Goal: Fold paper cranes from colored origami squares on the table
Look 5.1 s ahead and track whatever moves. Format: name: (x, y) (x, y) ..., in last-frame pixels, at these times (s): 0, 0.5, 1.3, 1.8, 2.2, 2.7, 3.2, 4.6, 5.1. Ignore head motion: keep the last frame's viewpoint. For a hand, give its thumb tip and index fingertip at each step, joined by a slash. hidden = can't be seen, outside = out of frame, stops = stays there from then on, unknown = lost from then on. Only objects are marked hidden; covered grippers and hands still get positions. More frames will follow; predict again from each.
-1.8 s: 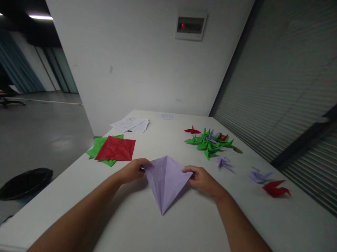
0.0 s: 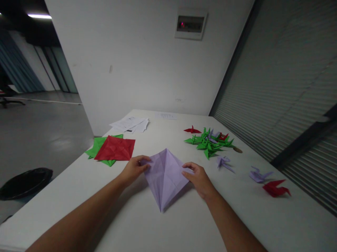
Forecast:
purple origami paper: (165, 177) (165, 170) (166, 167) (166, 176) (166, 173) (166, 173) (165, 168) (166, 174) (166, 186)
left hand: (151, 166)/(151, 162) (148, 161)/(147, 155) (152, 164)/(140, 146) (155, 173)/(155, 163) (155, 172)/(155, 166) (155, 168)/(155, 166) (156, 170)/(154, 168) (164, 177)/(163, 172) (166, 182)/(165, 177)
right hand: (181, 172)/(183, 168) (184, 169)/(185, 162) (181, 171)/(185, 158) (177, 178)/(177, 167) (179, 175)/(178, 166) (178, 172)/(177, 170) (180, 172)/(178, 172) (175, 179)/(174, 181) (169, 181)/(170, 176)

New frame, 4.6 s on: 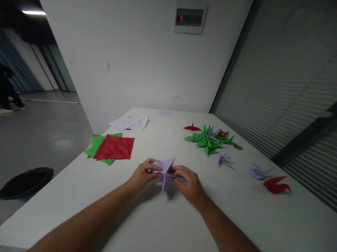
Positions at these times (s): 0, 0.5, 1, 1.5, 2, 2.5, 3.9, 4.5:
purple origami paper: (165, 172) (165, 184) (165, 186) (164, 186) (166, 182) (167, 183) (170, 184) (169, 176)
left hand: (162, 175)/(162, 170) (165, 180)/(164, 176) (163, 174)/(164, 174) (163, 180)/(160, 176) (159, 181)/(158, 170) (156, 179)/(159, 174) (161, 181)/(163, 168) (165, 173)/(162, 168)
right hand: (174, 177)/(173, 179) (168, 179)/(168, 175) (168, 179)/(169, 172) (167, 180)/(168, 180) (171, 177)/(171, 177) (174, 180)/(175, 177) (172, 179)/(171, 165) (173, 178)/(166, 175)

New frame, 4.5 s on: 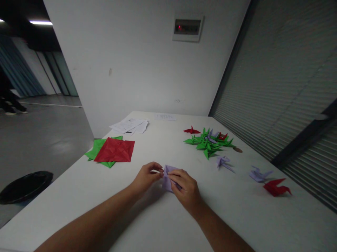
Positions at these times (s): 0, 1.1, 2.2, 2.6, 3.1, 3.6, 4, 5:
purple origami paper: (170, 178) (170, 185) (165, 193) (166, 183) (166, 182) (166, 180) (164, 182) (162, 189)
right hand: (173, 180)/(166, 177) (177, 173)/(174, 174) (169, 186)/(168, 179) (172, 179)/(173, 174) (172, 178)/(174, 174) (172, 175)/(174, 176) (170, 180)/(166, 177) (167, 190)/(159, 178)

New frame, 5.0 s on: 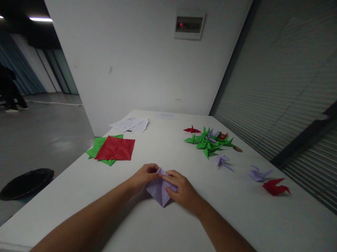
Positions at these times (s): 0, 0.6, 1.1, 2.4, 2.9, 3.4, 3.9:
purple origami paper: (162, 187) (162, 191) (165, 187) (170, 188) (171, 187) (171, 187) (171, 184)
left hand: (164, 176)/(161, 175) (164, 178)/(160, 171) (161, 183)/(160, 170) unknown
right hand: (167, 188)/(159, 176) (168, 182)/(168, 173) (171, 179)/(171, 174) (175, 182)/(174, 179) (181, 180)/(178, 177) (184, 187)/(175, 183) (184, 186)/(176, 183)

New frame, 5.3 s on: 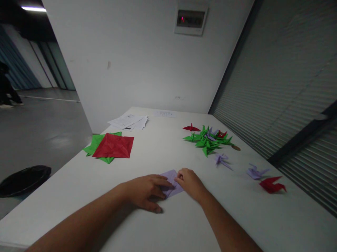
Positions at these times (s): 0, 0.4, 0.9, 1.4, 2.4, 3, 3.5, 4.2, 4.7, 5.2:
purple origami paper: (171, 183) (171, 183) (172, 183) (167, 175) (167, 175) (167, 175) (167, 175) (167, 179) (167, 180) (165, 184)
left hand: (159, 215)/(167, 203) (162, 205)/(173, 198) (161, 212)/(172, 198) (160, 209)/(171, 189) (159, 210)/(171, 191) unknown
right hand: (175, 179)/(177, 181) (176, 179)/(177, 180) (176, 178)/(179, 179) (179, 182)/(168, 181) (174, 186)/(168, 177) (175, 185)/(169, 180) (176, 183)/(169, 181) (174, 184)/(163, 183) (172, 186)/(163, 186) (172, 186)/(163, 189)

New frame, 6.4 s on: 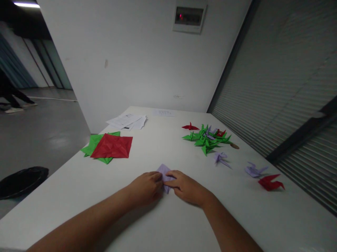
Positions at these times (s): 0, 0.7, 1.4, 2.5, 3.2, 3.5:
left hand: (161, 195)/(163, 187) (158, 205)/(166, 189) (159, 204)/(168, 190) (162, 198)/(170, 189) (163, 174)/(159, 162) (159, 176)/(158, 164)
right hand: (175, 189)/(162, 185) (175, 188)/(163, 180) (173, 184)/(164, 177) (171, 176)/(173, 168) (169, 181)/(165, 170) (167, 184)/(159, 177)

